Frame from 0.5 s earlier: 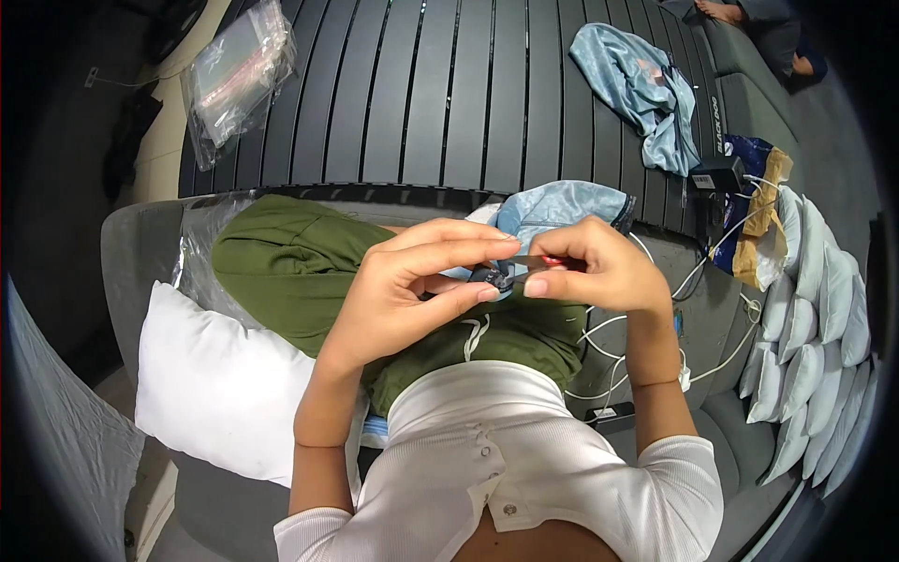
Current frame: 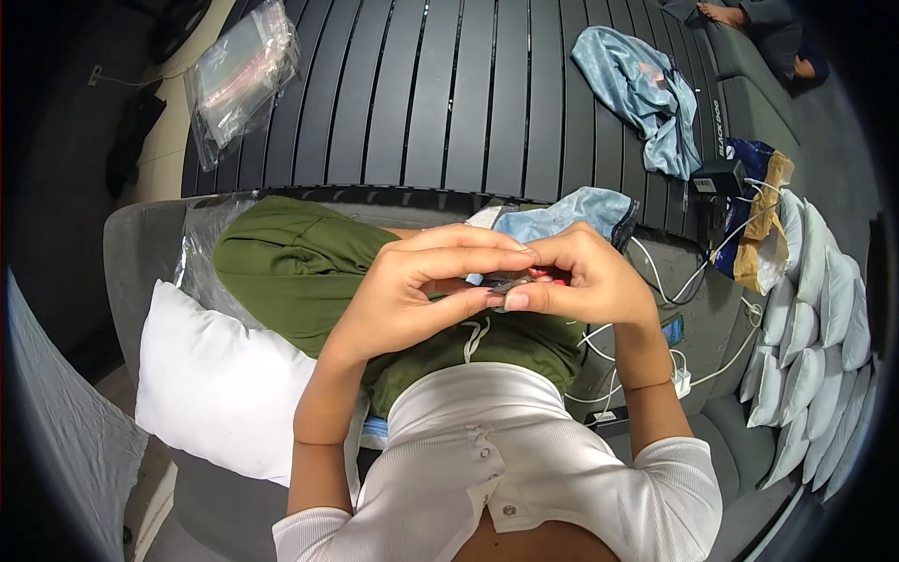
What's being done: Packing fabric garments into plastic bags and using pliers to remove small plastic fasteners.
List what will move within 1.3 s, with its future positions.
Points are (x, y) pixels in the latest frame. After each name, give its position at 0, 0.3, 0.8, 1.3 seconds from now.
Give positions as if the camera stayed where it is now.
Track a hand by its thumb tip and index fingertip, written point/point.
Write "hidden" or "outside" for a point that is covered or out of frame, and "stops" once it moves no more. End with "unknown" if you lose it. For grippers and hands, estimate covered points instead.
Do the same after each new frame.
light blue tie-dye garment with dark trim: (551, 221) (551, 219) (514, 250) (500, 238)
small red-handled pliers: (531, 278) (535, 278) (655, 196) hidden
left hand: (482, 301)/(517, 261) (485, 300)/(519, 262) (392, 240)/(372, 186) (350, 233)/(334, 211)
right hand: (511, 308)/(509, 285) (513, 306)/(514, 281) (628, 187)/(649, 208) (598, 228)/(610, 243)

